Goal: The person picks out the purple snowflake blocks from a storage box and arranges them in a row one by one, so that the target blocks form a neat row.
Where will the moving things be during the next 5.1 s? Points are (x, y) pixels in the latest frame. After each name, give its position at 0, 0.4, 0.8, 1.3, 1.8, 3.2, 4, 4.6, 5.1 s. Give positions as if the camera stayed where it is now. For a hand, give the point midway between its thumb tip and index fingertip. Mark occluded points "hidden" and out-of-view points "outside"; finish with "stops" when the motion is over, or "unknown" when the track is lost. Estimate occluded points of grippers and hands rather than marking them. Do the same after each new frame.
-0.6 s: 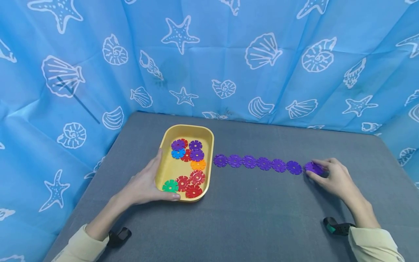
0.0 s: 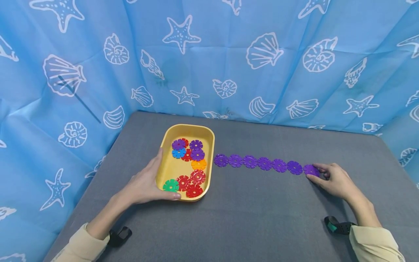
right hand: (315, 171) (314, 169) (313, 162) (287, 146) (258, 140) (197, 155) (199, 158) (198, 161) (199, 162)

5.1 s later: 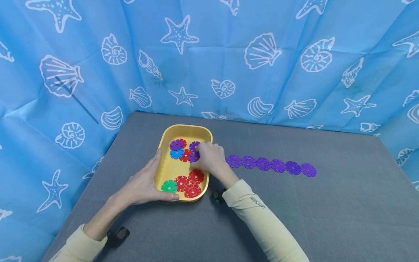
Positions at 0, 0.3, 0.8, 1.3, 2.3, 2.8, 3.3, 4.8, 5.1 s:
purple snowflake block: (194, 156) (194, 155) (194, 153) (198, 146) (211, 146) (230, 149) (258, 154) (326, 172) (325, 171)
right hand: (197, 163) (196, 161) (196, 157) (200, 147) (212, 147) (233, 149) (260, 154) (330, 171) (330, 171)

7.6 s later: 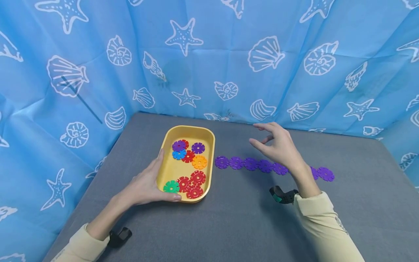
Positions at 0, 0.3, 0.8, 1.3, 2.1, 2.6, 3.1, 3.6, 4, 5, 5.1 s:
purple snowflake block: (179, 146) (179, 146) (179, 146) (179, 146) (179, 146) (178, 152) (177, 154) (178, 153) (172, 149) (184, 147) (188, 147)
right hand: (256, 134) (224, 131) (189, 120) (178, 133) (180, 145) (178, 153) (179, 156) (179, 157) (174, 154) (187, 152) (190, 152)

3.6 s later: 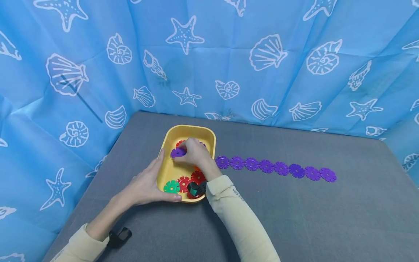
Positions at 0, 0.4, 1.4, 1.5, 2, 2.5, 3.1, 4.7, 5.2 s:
purple snowflake block: (178, 153) (173, 148) (185, 146) (189, 147) (205, 150) (223, 151) (262, 154) (349, 179) (347, 178)
right hand: (180, 157) (175, 154) (187, 152) (191, 152) (207, 151) (224, 152) (265, 155) (356, 180) unknown

